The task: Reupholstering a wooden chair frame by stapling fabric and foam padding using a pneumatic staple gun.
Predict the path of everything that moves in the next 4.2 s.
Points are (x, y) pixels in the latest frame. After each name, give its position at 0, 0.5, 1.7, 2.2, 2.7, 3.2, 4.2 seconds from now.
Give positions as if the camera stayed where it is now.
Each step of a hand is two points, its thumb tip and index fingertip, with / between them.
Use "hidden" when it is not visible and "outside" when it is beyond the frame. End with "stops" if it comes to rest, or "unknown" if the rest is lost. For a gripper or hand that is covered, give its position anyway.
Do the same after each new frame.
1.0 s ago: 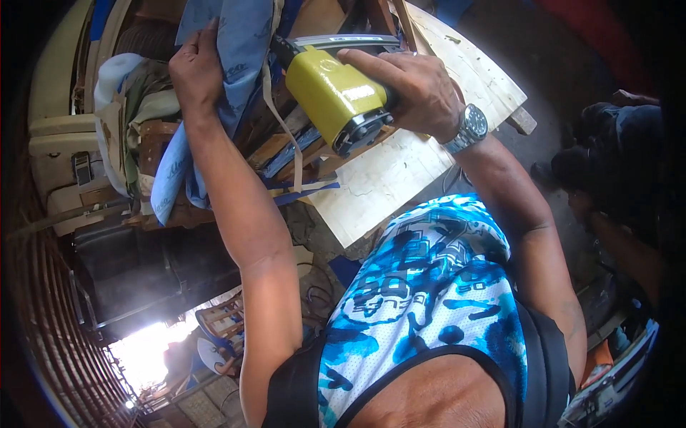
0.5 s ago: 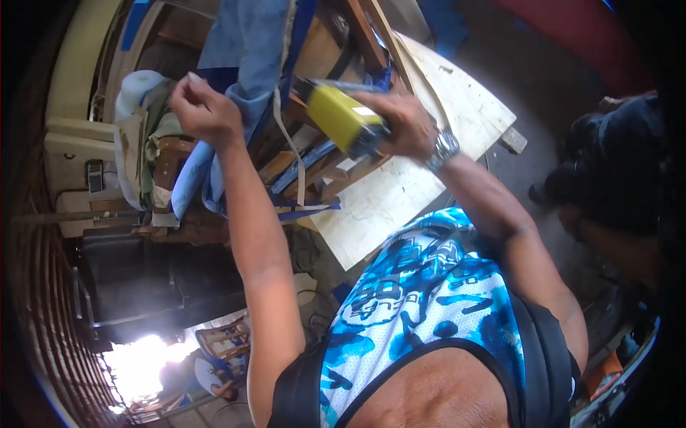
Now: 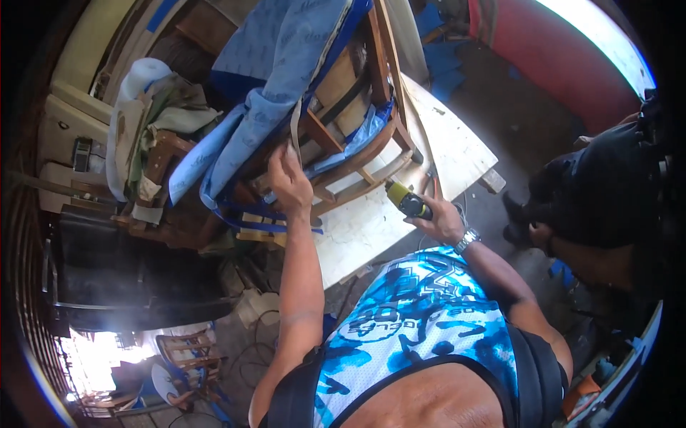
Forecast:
yellow pneumatic staple gun: (408, 200) (401, 191) (414, 154) (445, 14) stops
blue upholstery fabric: (273, 80) (261, 107) (269, 75) (310, 68) (310, 57) (307, 47) (308, 46)
long beige tack strip: (296, 134) (278, 211) hidden (336, 136) stops
left hand: (291, 150)/(288, 143) (294, 119)/(289, 123) (321, 84)/(284, 73) (238, 124)/(231, 120) (252, 123)/(252, 128) (244, 125)/(243, 133) (245, 123)/(242, 133)
right hand: (412, 221)/(416, 200) (408, 215)/(411, 191) (420, 177)/(418, 168) (460, 209)/(470, 197) (473, 267)/(479, 273) (480, 298)/(485, 297) (504, 301)/(507, 301)

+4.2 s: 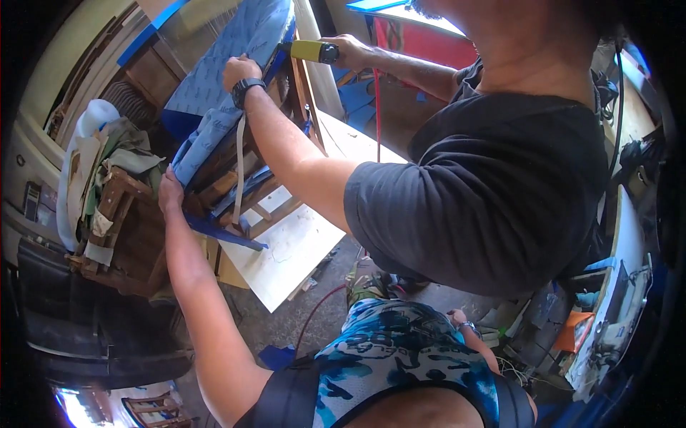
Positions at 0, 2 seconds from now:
blue upholstery fabric: (220, 91) (251, 64)
left hand: (169, 162)/(170, 171) (192, 126)/(192, 132)
right hand: (440, 315)/(445, 314) (267, 45)/(273, 41)

